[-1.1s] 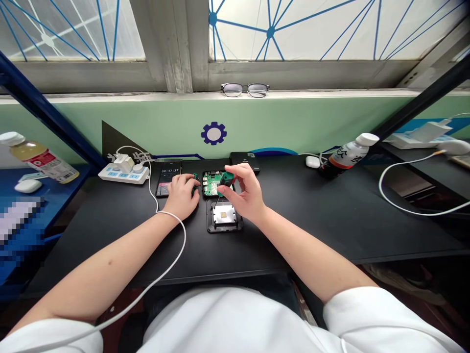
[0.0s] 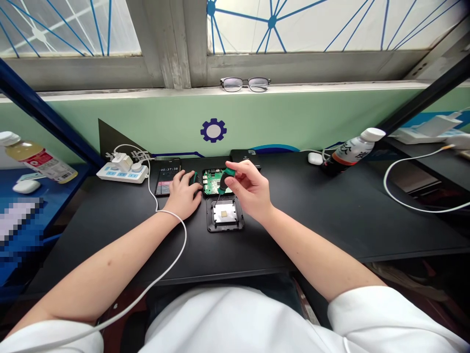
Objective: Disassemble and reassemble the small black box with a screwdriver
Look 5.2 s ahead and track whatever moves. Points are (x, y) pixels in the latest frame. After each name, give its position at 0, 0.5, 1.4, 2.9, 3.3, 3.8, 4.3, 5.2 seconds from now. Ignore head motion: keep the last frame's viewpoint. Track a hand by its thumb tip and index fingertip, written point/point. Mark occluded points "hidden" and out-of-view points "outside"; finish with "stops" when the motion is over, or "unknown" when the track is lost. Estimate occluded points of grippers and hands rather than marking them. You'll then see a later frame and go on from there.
left hand: (198, 192)/(201, 190) (199, 192)/(201, 191) (201, 193)/(203, 194) (200, 192)/(203, 193) (199, 193)/(203, 193) (200, 191)/(203, 193) (212, 217)/(214, 207) (210, 205)/(206, 179)
right hand: (227, 180)/(225, 166) (223, 184)/(234, 171) (232, 180)/(230, 172) (221, 184)/(227, 174) (222, 187)/(222, 173) (221, 188)/(231, 175) (225, 184)/(223, 172) (227, 180)/(231, 165)

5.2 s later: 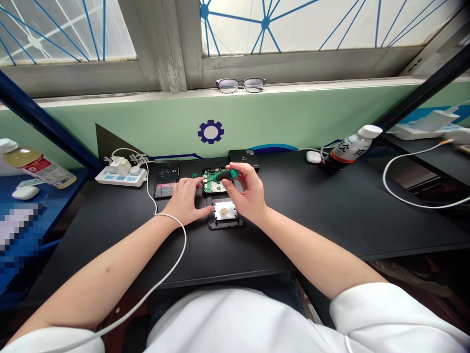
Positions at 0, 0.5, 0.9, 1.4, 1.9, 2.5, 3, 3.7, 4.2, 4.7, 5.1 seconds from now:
green and black screwdriver: (224, 176) (221, 182) (225, 177) (230, 174) (232, 173) (218, 189) (213, 192) (222, 187) (220, 188) (224, 185) (218, 186)
left hand: (209, 206)/(205, 181) (197, 196)/(201, 179) (196, 196)/(201, 185) (204, 191)/(201, 196) (210, 200)/(207, 202) (220, 216)/(214, 218) (213, 215)/(217, 221) (201, 196)/(208, 192) (195, 191)/(199, 181) (194, 189)/(199, 186) (199, 194)/(205, 193)
right hand: (224, 181)/(228, 167) (218, 188)/(217, 176) (225, 181)/(229, 166) (229, 178)/(235, 163) (232, 176)/(234, 157) (219, 198)/(215, 181) (208, 200)/(202, 185) (225, 191)/(222, 181) (231, 183)/(220, 180) (217, 199)/(227, 186) (220, 193)/(215, 185)

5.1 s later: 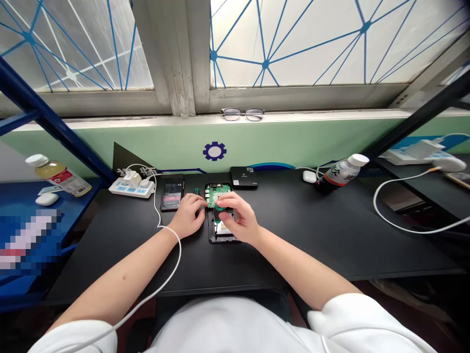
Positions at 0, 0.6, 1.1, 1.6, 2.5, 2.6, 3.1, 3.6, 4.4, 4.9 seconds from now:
green and black screwdriver: (220, 208) (223, 215) (218, 214) (218, 216) (220, 215) (219, 215) (219, 212) (241, 195) (246, 195) (243, 200)
left hand: (202, 208)/(208, 207) (199, 205)/(203, 200) (197, 202)/(203, 202) (204, 202)/(205, 203) (212, 210)/(215, 211) (211, 210)/(215, 211) (213, 215)/(217, 216) (217, 218)/(221, 218) (220, 220)/(224, 220) (222, 224)/(228, 222)
right hand: (221, 214)/(217, 207) (232, 211)/(219, 209) (225, 212)/(215, 205) (223, 215)/(215, 209) (222, 218)/(221, 206) (225, 214)/(218, 205) (218, 220)/(217, 206) (237, 204)/(246, 185) (240, 202)/(254, 186) (240, 210)/(250, 190)

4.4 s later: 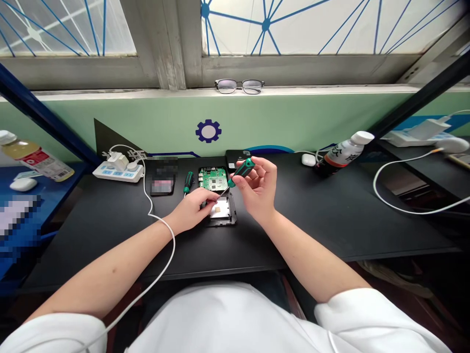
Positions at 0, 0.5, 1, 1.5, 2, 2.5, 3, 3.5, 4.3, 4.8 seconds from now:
green and black screwdriver: (240, 173) (237, 178) (241, 179) (238, 180) stops
left hand: (212, 203)/(218, 203) (215, 208)/(221, 205) (212, 214)/(216, 204) (208, 221)/(216, 209) (210, 220)/(216, 211) (210, 206)/(211, 199) (189, 189)/(192, 186) (189, 189)/(187, 186) (211, 205)/(213, 199) (213, 219)/(216, 205)
right hand: (233, 181)/(250, 163) (233, 188)/(244, 167) (237, 187)/(245, 166) (231, 189)/(237, 168) (227, 194)/(235, 173) (242, 181)/(248, 173) (254, 183)/(239, 173) (239, 184)/(248, 179) (240, 181)/(249, 176) (243, 181)/(239, 172)

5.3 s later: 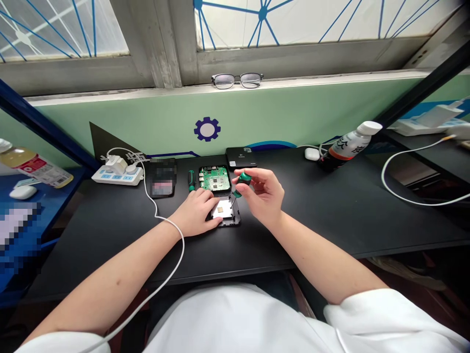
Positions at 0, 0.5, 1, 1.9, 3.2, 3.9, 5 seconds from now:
green and black screwdriver: (242, 181) (240, 177) (269, 170) (261, 174) stops
black box cover with metal plate and label: (222, 211) (222, 211) (219, 202) (194, 182) (219, 193) (219, 193) (221, 199)
black box shell with green circuit board: (214, 179) (214, 179) (214, 179) (219, 193) (220, 199) (219, 199) (222, 206)
left hand: (219, 218)/(220, 205) (220, 219)/(219, 206) (213, 211)/(212, 204) (200, 188)/(190, 181) (208, 208)/(208, 185) (209, 205)/(209, 189) (198, 192)/(200, 185)
right hand: (238, 187)/(244, 175) (230, 186)/(244, 170) (263, 170)/(267, 160) (223, 194)/(221, 193) (225, 216)/(214, 179) (220, 209)/(212, 182) (248, 162)/(255, 161)

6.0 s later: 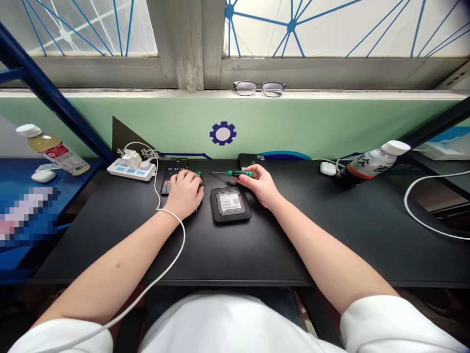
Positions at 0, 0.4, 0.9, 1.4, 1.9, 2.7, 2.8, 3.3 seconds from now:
green and black screwdriver: (238, 174) (233, 175) (250, 176) (249, 177) (248, 177) (251, 177) (252, 176) (240, 177)
left hand: (200, 186)/(202, 186) (201, 187)/(202, 187) (207, 191)/(211, 188) (211, 196)/(216, 194) (211, 197)/(216, 194) (212, 198)/(218, 194) (211, 198)/(218, 190) (193, 185)/(201, 174)
right hand: (240, 176)/(247, 172) (234, 177)/(242, 173) (253, 172)/(258, 170) (251, 174)/(255, 171) (251, 175)/(255, 171) (254, 175)/(257, 171) (255, 173)/(258, 170) (243, 179)/(248, 173)

